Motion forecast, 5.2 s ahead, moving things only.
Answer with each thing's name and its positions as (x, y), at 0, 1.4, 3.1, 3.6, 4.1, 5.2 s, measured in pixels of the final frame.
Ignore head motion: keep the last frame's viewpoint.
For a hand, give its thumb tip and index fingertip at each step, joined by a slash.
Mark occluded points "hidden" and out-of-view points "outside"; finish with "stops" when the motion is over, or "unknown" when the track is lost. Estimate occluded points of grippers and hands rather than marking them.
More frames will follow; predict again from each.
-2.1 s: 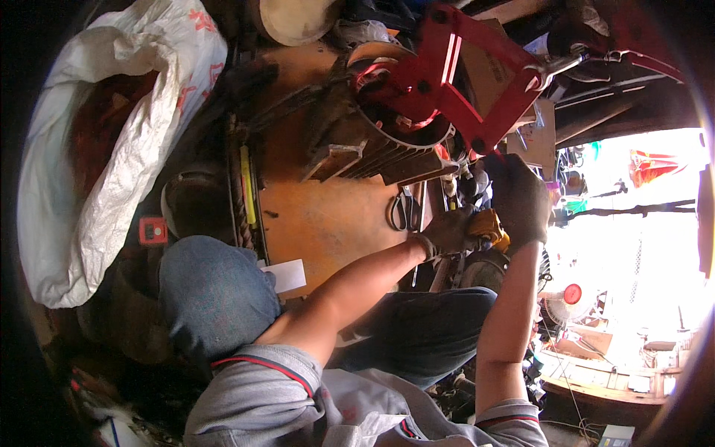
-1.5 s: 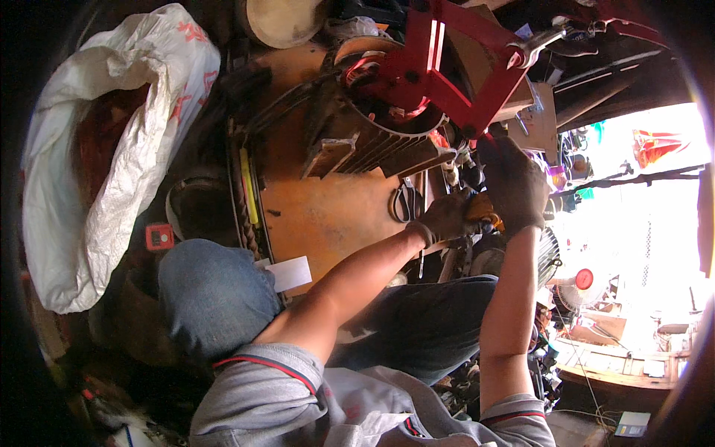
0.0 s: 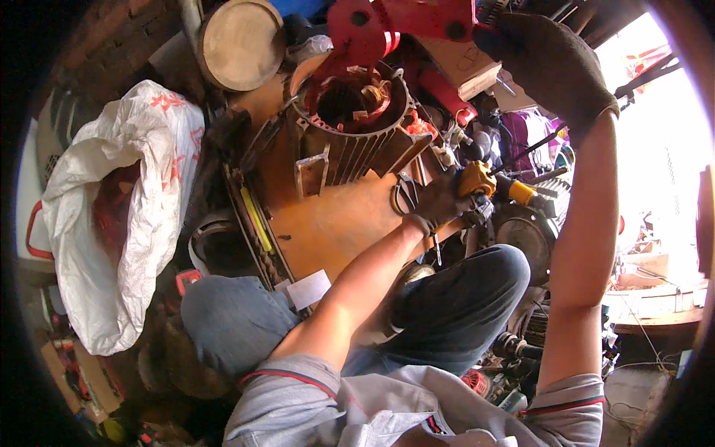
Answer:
red metal lifting clamp: (385, 20) (424, 4) hidden hidden hidden hidden
yellow hoist control pendant: (474, 181) (533, 206) stops
bundle of copper wire: hidden (413, 68) (262, 130) (310, 170) (357, 202) (363, 202)
left hand: (483, 199)/(471, 174) (356, 29)/(336, 45) (191, 153)/(209, 199) (248, 186)/(258, 226) (290, 199)/(292, 233) (322, 199)/(325, 232)
right hand: (484, 39)/(489, 30) (560, 95)/(551, 90) unknown

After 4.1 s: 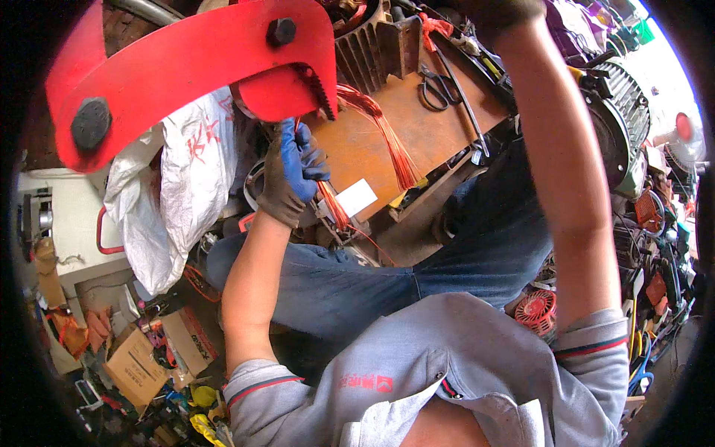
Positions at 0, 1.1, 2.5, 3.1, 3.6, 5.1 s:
bundle of copper wire: (352, 96) (359, 94) (380, 117) (405, 136) (397, 145) (406, 156)
left hand: (287, 112)/(296, 140) (316, 103)/(327, 131) (358, 108)/(358, 138) (368, 97)/(403, 106) (383, 114)/(406, 127) (414, 215)/(417, 198)

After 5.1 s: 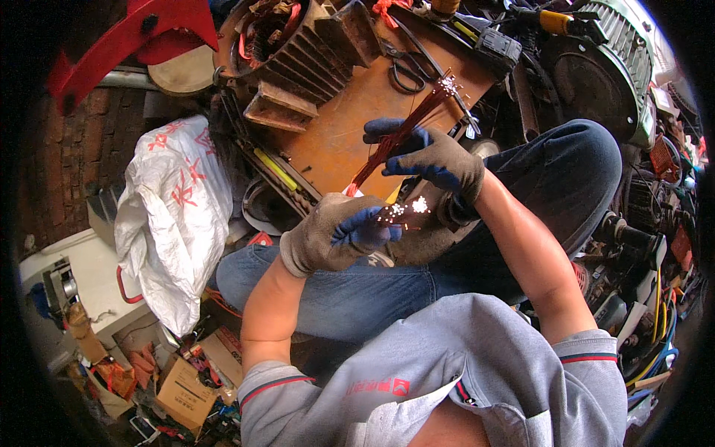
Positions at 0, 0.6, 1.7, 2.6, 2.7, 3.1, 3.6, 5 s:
bundle of copper wire: (374, 168) (370, 194) (385, 212) (403, 152) (396, 146) (375, 144) (383, 123) (364, 141)
left hand: (386, 241)/(391, 216) (291, 141)/(322, 158) (303, 130)/(312, 154) (393, 168)/(394, 156) (401, 182)/(400, 176) (388, 176)/(390, 180) (394, 199)/(403, 182) (391, 196)/(400, 176)
right hand: (392, 161)/(373, 129) (388, 147)/(380, 144) (418, 87)/(394, 95) (406, 79)/(405, 109) (401, 77)/(386, 107) (385, 88)/(372, 107) (373, 147)/(380, 145) (382, 144)/(373, 115)

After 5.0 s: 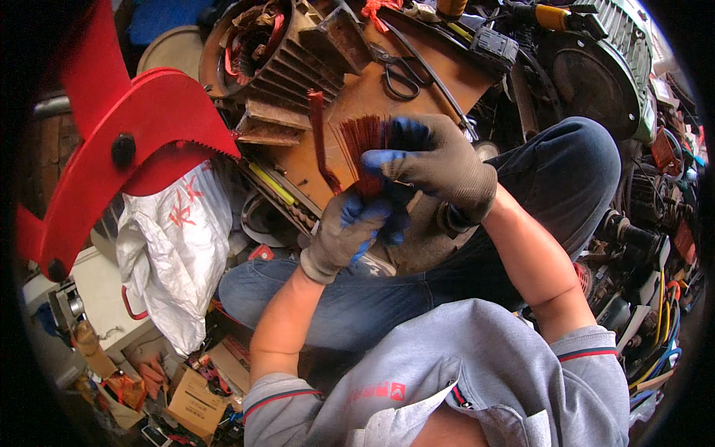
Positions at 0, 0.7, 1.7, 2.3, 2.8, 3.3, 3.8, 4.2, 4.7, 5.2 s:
bundle of copper wire: (355, 162) (305, 179) (311, 173) (313, 173) (314, 175) (305, 169) (318, 171) (321, 187) (312, 187) (326, 185)
left hand: (387, 216)/(395, 194) (330, 203)/(351, 183) (327, 202)/(351, 172) (331, 199)/(352, 175) (340, 193)/(369, 194) (325, 185)/(360, 188) (337, 199)/(353, 188) (344, 216)/(350, 199) (334, 209)/(348, 186) (347, 219)/(360, 193)
right hand: (373, 167)/(364, 135) (357, 185)/(341, 152) (358, 170)/(352, 159) (362, 164)/(356, 156) (366, 145)/(363, 139) (373, 162)/(375, 157) (368, 169)/(364, 155) (377, 211)/(372, 181) (367, 211)/(360, 192) (368, 205)/(355, 166)

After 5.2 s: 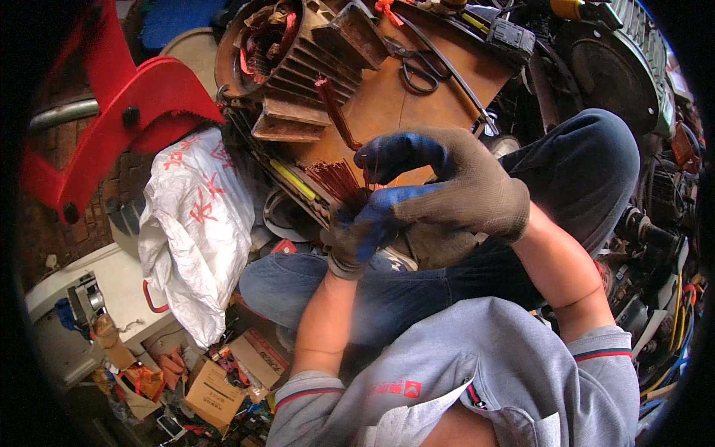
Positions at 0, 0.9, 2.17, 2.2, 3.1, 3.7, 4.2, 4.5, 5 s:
bundle of copper wire: (344, 182) (348, 179) (339, 167) (337, 165) (317, 171) (307, 168) (309, 170) (333, 166) (325, 161)
left hand: (367, 215)/(380, 189) (365, 214)/(384, 196) (362, 187)/(381, 190) (359, 185)/(378, 191) (352, 187)/(357, 189) (337, 183)/(352, 190) (339, 187)/(351, 189) (345, 182)/(360, 193) (344, 181)/(361, 193)
right hand: (385, 203)/(372, 163) (378, 185)/(371, 171) (391, 159)/(390, 158) (393, 164)/(392, 162) (403, 180)/(379, 160) (395, 161)/(385, 171) (391, 156)/(387, 191) (397, 213)/(390, 184) (397, 194)/(388, 148)

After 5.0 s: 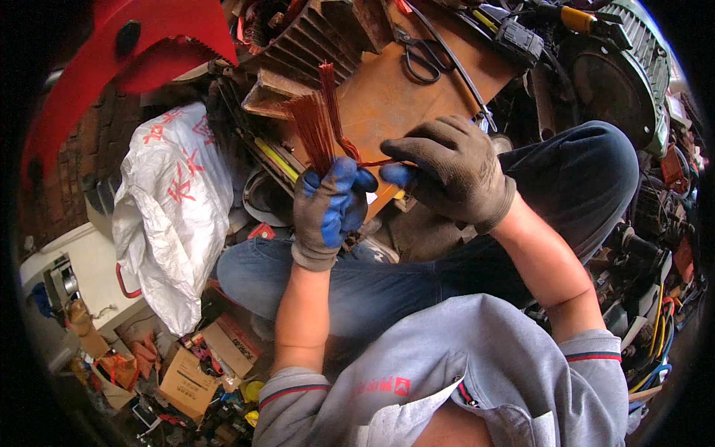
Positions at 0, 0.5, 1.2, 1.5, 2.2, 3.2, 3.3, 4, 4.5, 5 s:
bundle of copper wire: (324, 140) (317, 135) (346, 164) (332, 173) (334, 174) (330, 171) (330, 171) (330, 166) stops
left hand: (342, 162)/(359, 177) (327, 155)/(352, 165) (371, 196)/(374, 176) (360, 193)/(354, 178) (356, 192)/(360, 180) (356, 196)/(365, 173) (359, 194)/(367, 174) (354, 191)/(370, 171) (353, 190)/(371, 167) (348, 187)/(371, 160)
right hand: (398, 182)/(394, 132) (391, 188)/(395, 184) (392, 169)/(377, 149) (389, 186)/(377, 161) (392, 178)/(382, 160) (383, 180)/(374, 161) (384, 180)/(373, 161) (386, 167)/(372, 154) (383, 162)/(370, 153) (385, 161)/(371, 156)

